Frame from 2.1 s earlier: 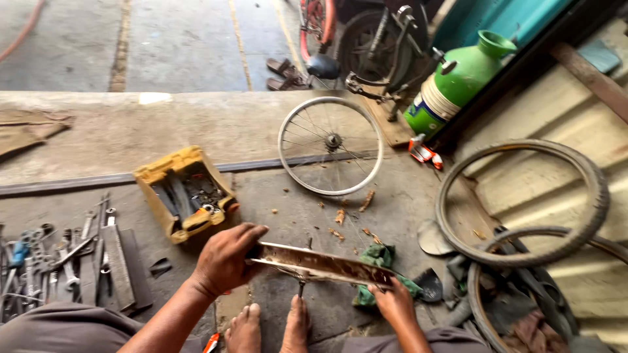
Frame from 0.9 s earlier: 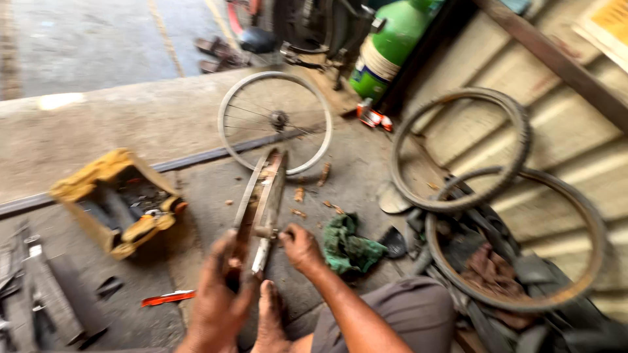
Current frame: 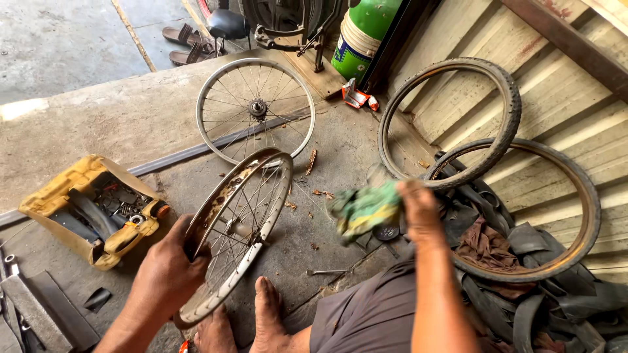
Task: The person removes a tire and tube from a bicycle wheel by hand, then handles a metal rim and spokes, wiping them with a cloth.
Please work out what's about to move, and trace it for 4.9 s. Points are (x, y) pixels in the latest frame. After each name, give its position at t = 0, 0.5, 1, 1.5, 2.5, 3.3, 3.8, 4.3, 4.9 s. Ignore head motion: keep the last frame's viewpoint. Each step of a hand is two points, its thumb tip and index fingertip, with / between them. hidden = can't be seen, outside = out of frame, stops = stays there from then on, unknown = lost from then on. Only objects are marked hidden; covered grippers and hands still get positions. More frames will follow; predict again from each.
rusty spoked bicycle wheel: (234, 235) (217, 228) (196, 244) (192, 247) (197, 292) (190, 299) (192, 297) (210, 281) (219, 283)
green cloth rag: (367, 209) (373, 217) (330, 234) (252, 300) (246, 328) (233, 324) (224, 322) (239, 308) (222, 301)
left hand: (209, 244)/(200, 224) (222, 205)/(198, 184) (186, 178)/(183, 194) (149, 155)/(161, 177) (234, 228)/(228, 237) (224, 236)/(218, 249) (226, 237)/(221, 249) (182, 174)/(187, 207) (171, 174)/(185, 201)
right hand: (392, 189)/(393, 185) (396, 194)/(394, 200) (357, 201)/(347, 210) (236, 269)/(240, 264) (243, 297)/(225, 274) (233, 300)/(222, 278) (234, 301)/(213, 271) (242, 286)/(236, 287) (239, 309)/(231, 295)

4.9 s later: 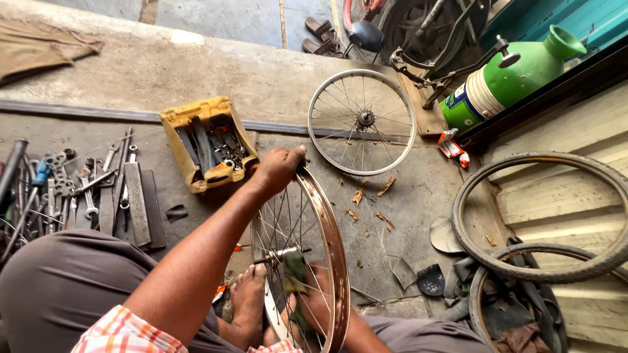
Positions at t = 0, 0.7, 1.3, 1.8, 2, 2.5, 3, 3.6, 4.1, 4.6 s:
rusty spoked bicycle wheel: (296, 257) (300, 258) (297, 258) (298, 249) (302, 256) (305, 252) (312, 252) (314, 257) (308, 254) (298, 246)
green cloth rag: (295, 275) (294, 263) (287, 263) (308, 298) (318, 306) (320, 299) (305, 257) (303, 273) (295, 267) (309, 296)
left hand: (303, 147)/(298, 173) (304, 145)/(297, 173) (297, 145)/(293, 171) (285, 135)/(295, 157) (324, 157)/(315, 186) (337, 161)/(322, 186) (351, 167)/(343, 186) (349, 172)/(336, 191) (339, 168)/(325, 187) (316, 141)/(306, 168)
right hand: (298, 288)/(296, 272) (300, 283)/(295, 266) (296, 284)/(285, 260) (315, 263)/(309, 265) (337, 246)/(327, 251) (329, 303)/(327, 296) (311, 285)/(309, 263) (308, 276)/(309, 274) (310, 282)/(298, 261) (311, 287)/(306, 279)

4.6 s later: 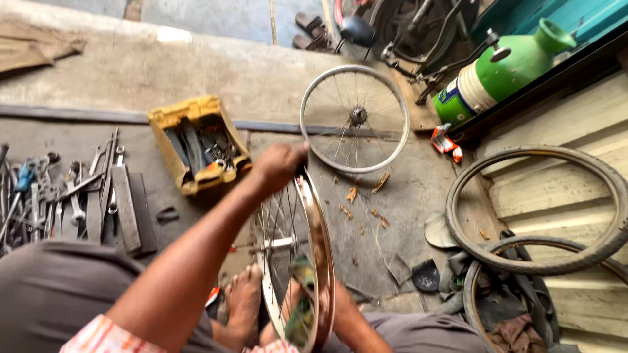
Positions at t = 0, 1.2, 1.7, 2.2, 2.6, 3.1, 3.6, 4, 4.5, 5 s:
rusty spoked bicycle wheel: (289, 247) (294, 256) (296, 263) (293, 257) stops
green cloth rag: (301, 297) (289, 259) (292, 281) (294, 303) (279, 268) (282, 282) (302, 295) (319, 305) (300, 287) (294, 281)
left hand: (305, 141)/(296, 168) (315, 150)/(297, 181) (316, 155)/(303, 182) (307, 150)/(296, 179) (303, 149)/(292, 180) (305, 148)/(295, 181) (285, 136)/(292, 162) (314, 154)/(304, 181) (316, 160)/(306, 183) (325, 165)/(310, 187)
right hand: (303, 288)/(298, 280) (294, 282)/(294, 259) (298, 296)/(292, 276) (297, 297)/(293, 278) (291, 285)/(284, 257) (292, 284)/(285, 268) (304, 262)/(298, 258) (338, 287)/(337, 290) (304, 294)/(299, 272) (301, 299)/(294, 273)

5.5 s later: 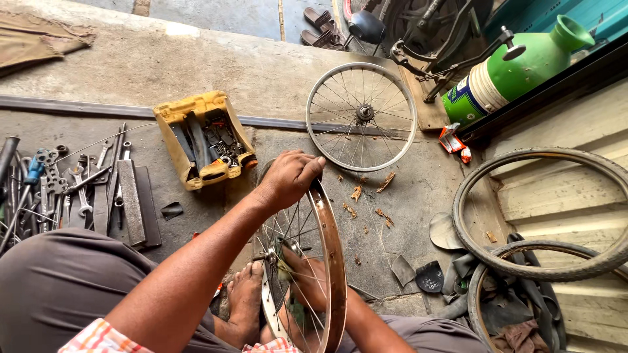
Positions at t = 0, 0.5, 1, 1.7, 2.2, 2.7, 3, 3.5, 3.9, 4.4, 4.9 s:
rusty spoked bicycle wheel: (296, 255) (299, 255) (291, 243) (296, 247) (299, 255) (302, 254) (298, 250) (296, 255) stops
green cloth rag: (289, 284) (291, 282) (306, 294) (318, 296) (294, 271) (293, 271) (302, 304) (288, 269) (291, 276) (292, 271) (291, 267)
left hand: (323, 160)/(312, 183) (321, 156)/(311, 181) (296, 134)/(296, 161) (317, 145)/(302, 167) (329, 161)/(313, 177) (328, 155)/(313, 178) (323, 151)/(310, 174) (329, 156)/(313, 176) stops
right hand: (298, 281)/(285, 252) (301, 283)/(286, 248) (303, 286)/(301, 272) (317, 294)/(318, 276) (301, 288)/(298, 257) (303, 281)/(294, 248) (309, 292)/(295, 281) (299, 286)/(295, 245) (299, 284)/(289, 244) (297, 283)/(296, 245) (298, 284)/(302, 248)

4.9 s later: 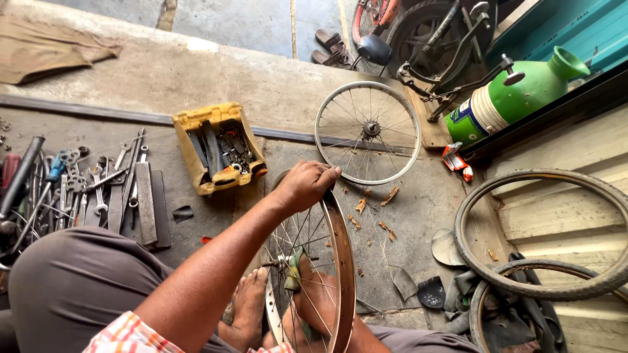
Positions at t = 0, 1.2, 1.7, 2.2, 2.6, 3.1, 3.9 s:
rusty spoked bicycle wheel: (304, 262) (302, 255) (302, 261) (299, 261) (300, 262) (372, 235) (349, 230)
green cloth rag: (294, 273) (307, 303) (298, 291) (330, 290) (347, 274) (365, 258) (320, 256)
left hand: (339, 167)/(321, 187) (338, 165)/(323, 183) (329, 163)/(315, 184) (321, 160)/(310, 183) (319, 171)/(295, 162) (292, 302)/(302, 292) (358, 239)/(375, 207)
right hand: (301, 290)/(306, 254) (303, 288)/(297, 272) (300, 289)/(285, 266) (336, 273)/(336, 256) (309, 251)/(303, 250) (367, 242)/(364, 235) (328, 249)/(329, 241)

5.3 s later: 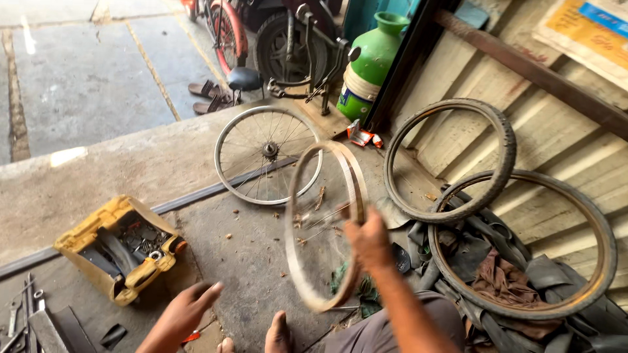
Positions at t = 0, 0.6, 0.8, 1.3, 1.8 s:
rusty spoked bicycle wheel: (326, 226) (351, 202) (347, 200) stops
silver bicycle wheel with sprocket: (269, 154) (269, 154) (269, 154) (272, 146) (241, 188)
yellow plastic parts box: (121, 249) (121, 249) (130, 235) (89, 236) (70, 243)
left hand: (220, 287)/(219, 292) (189, 275)/(183, 254) (180, 271)/(176, 244) (133, 264)/(136, 243) (219, 317)/(219, 311)
right hand: (347, 222)/(348, 212) (334, 231)/(332, 215) (329, 231)/(328, 212) (267, 197)/(274, 176) (226, 227)/(227, 229)

